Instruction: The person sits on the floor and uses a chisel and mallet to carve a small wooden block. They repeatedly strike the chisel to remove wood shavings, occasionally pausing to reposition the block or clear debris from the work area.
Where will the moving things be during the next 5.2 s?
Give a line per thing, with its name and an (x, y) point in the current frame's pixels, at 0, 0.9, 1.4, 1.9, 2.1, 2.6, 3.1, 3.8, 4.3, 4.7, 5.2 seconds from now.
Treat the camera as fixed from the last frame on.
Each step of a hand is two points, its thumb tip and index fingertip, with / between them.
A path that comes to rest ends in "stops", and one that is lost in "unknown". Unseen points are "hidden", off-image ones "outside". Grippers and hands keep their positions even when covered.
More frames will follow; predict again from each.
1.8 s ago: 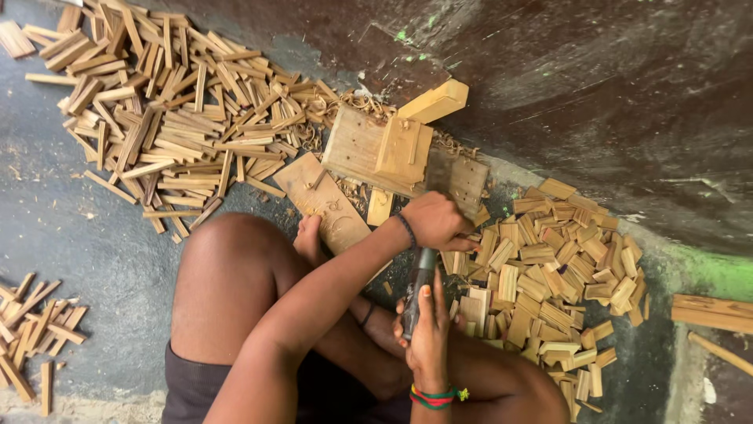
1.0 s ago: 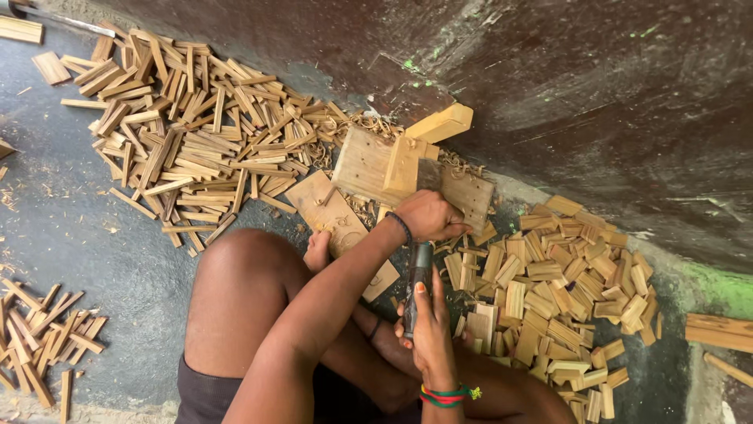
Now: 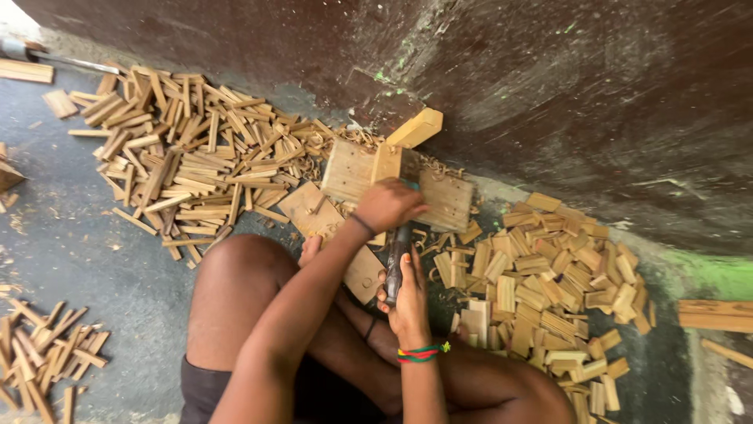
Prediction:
wide chisel with teal blade and dark handle: (405, 224) (421, 267) (423, 284) (400, 284) (399, 283) (395, 278) (386, 265) (386, 243) (411, 270) (400, 281) (396, 277)
thin wooden stick: (398, 163) (393, 170) (389, 174) stops
left hand: (429, 209)/(418, 203) (389, 192)/(383, 173) (391, 198)/(382, 162) (442, 273)/(430, 252) (437, 267)/(418, 257) (428, 253)/(410, 247) (418, 245)/(402, 240) (423, 225)/(406, 216) (454, 264)/(440, 254) (440, 266)/(427, 261) (436, 259)/(416, 259)
right hand: (405, 255)/(401, 242) (418, 301)/(419, 286) (419, 322)/(423, 303) (404, 324)/(404, 303) (404, 322)/(403, 302) (395, 317)/(396, 297) (379, 307)/(381, 290) (377, 279)/(376, 269) (405, 309)/(414, 287) (400, 323)/(414, 296) (399, 316)/(409, 292)

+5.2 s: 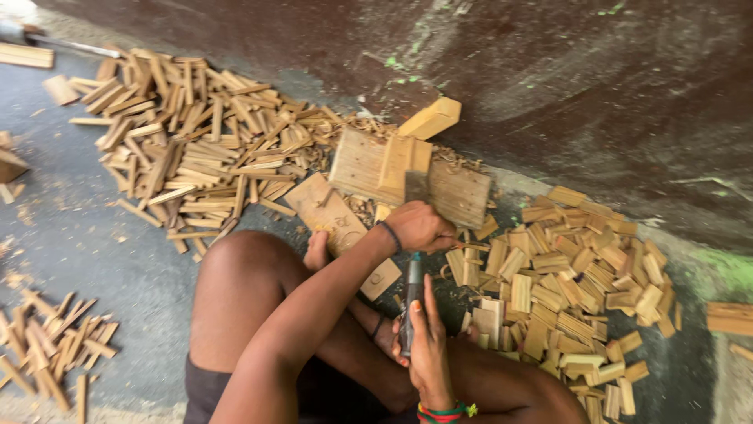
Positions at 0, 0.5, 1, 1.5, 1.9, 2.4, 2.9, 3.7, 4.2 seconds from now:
wide chisel with teal blade and dark handle: (415, 261) (412, 251) (405, 240) (447, 234) (439, 255) (431, 256) (427, 257) (424, 272) (420, 266)
left hand: (458, 245)/(437, 243) (454, 239)/(431, 230) (445, 223)/(443, 220) (441, 205)/(434, 192) (405, 179)/(406, 155) (405, 174)/(410, 157) (401, 174)/(397, 161) (467, 271)/(459, 246) (460, 255)/(437, 247)
right hand: (417, 302)/(428, 277) (407, 292)/(423, 267) (396, 279)/(414, 255) (435, 277)/(452, 254) (430, 291)/(447, 271) (423, 291)/(440, 271) (420, 290)/(437, 271) (425, 314)/(437, 287) (423, 308)/(433, 282)

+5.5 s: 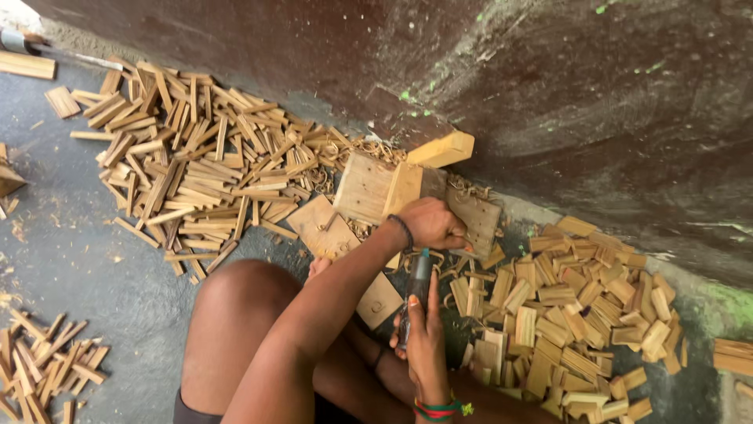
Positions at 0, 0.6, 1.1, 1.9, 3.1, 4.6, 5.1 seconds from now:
wide chisel with teal blade and dark handle: (425, 256) (450, 265) (431, 289) (428, 290) (432, 295) (430, 290) (426, 284)
left hand: (464, 242)/(446, 238) (501, 261)/(481, 248) (474, 273)/(454, 268) (472, 273)/(454, 266) (479, 280)/(458, 271) (474, 273)/(450, 268) (472, 268)/(444, 260)
right hand: (415, 295)/(433, 270) (444, 311)/(457, 284) (428, 334)/(441, 303) (426, 334)/(440, 304) (430, 339)/(442, 310) (420, 339)/(439, 309) (413, 331)/(435, 303)

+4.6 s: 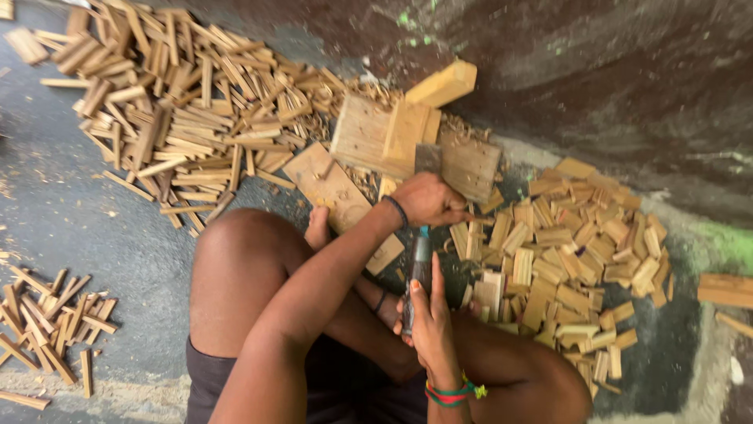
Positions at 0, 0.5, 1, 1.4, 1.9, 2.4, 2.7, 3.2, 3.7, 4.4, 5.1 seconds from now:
wide chisel with teal blade and dark handle: (424, 238) (420, 232) (417, 226) (423, 208) (448, 224) (422, 225) (423, 224) (413, 211) (419, 200) (444, 228) (438, 231)
left hand: (468, 219)/(443, 216) (465, 215)/(437, 208) (463, 211)/(439, 203) (467, 192)/(445, 189) (497, 214)/(470, 203) (464, 206)/(438, 201) (466, 205)/(439, 199) (457, 193)/(435, 187) (460, 182)/(445, 174) (411, 150)/(412, 122) (406, 144)/(401, 118)
right hand: (415, 284)/(433, 256) (408, 277)/(429, 250) (407, 269)/(425, 243) (411, 251)/(429, 228) (447, 269)/(457, 243) (419, 264)/(433, 238) (417, 266)/(434, 241) (401, 251)/(421, 225) (418, 239)/(425, 218) (433, 265)/(445, 246) (430, 271)/(443, 250)

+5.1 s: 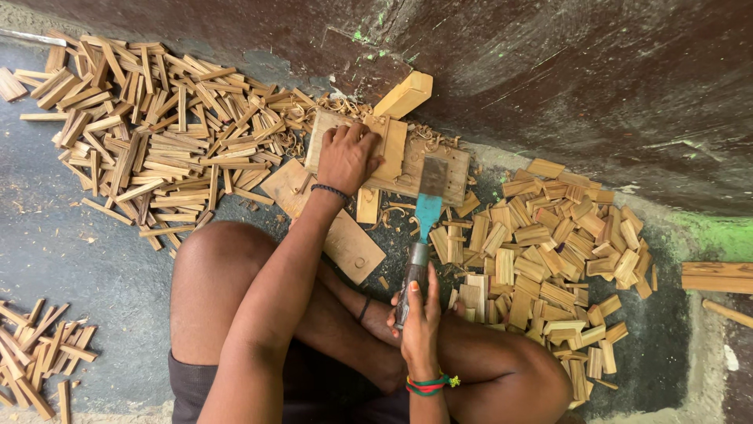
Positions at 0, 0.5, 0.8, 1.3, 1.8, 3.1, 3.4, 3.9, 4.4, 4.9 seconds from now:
wide chisel with teal blade and dark handle: (421, 243) (400, 250) (396, 249) (391, 244) (392, 224) (418, 245) (414, 245) (411, 239) (409, 225) (402, 204)
left hand: (383, 161)/(376, 136) (448, 251)/(443, 226) (435, 237)/(416, 230) (431, 222)/(416, 220) (433, 208)/(412, 204) (465, 231)/(458, 222) (460, 223)/(440, 223) (456, 218)/(435, 216) (455, 205)/(433, 202) (448, 181)/(430, 180)
right hand: (415, 283)/(428, 261) (408, 291)/(410, 266) (405, 288)/(404, 263) (397, 283)/(400, 259) (391, 264)/(400, 239) (418, 285)/(426, 261) (417, 286)/(424, 263) (408, 280)/(418, 256) (404, 262)/(414, 242) (404, 241)/(404, 223)

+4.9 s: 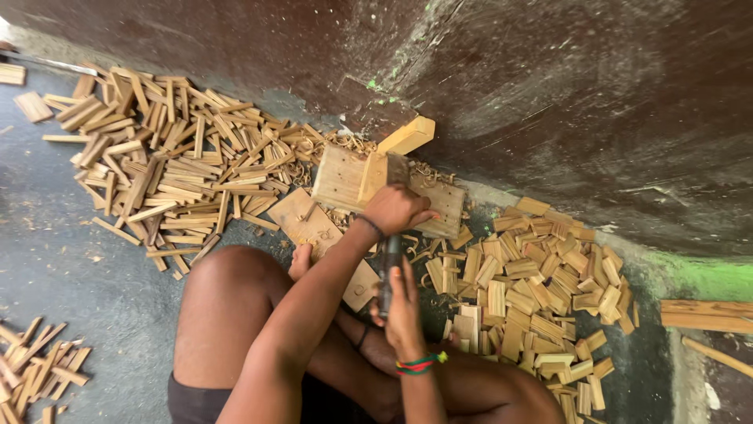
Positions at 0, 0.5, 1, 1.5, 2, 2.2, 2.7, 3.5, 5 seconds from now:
wide chisel with teal blade and dark handle: (394, 236) (443, 286) (418, 267) (412, 249) (414, 238) (415, 236) (419, 237) (423, 238) (445, 270)
thin wooden stick: (387, 171) (387, 171) (369, 164) (376, 169) (352, 202) (344, 210) (221, 196) outside hidden
left hand: (439, 215)/(421, 214) (389, 187)/(370, 163) (352, 161)/(344, 160) (355, 162)/(355, 154) (327, 173)/(330, 160) (326, 176)/(330, 161) (237, 180)/(251, 176) outside (207, 113)/(193, 102)
right hand: (396, 271)/(395, 255) (434, 315)/(436, 306) (409, 299)/(416, 287) (402, 275)/(411, 264) (400, 262)/(408, 253) (400, 260)/(409, 252) (402, 262)/(413, 253) (404, 266)/(416, 258) (418, 296)/(428, 293)

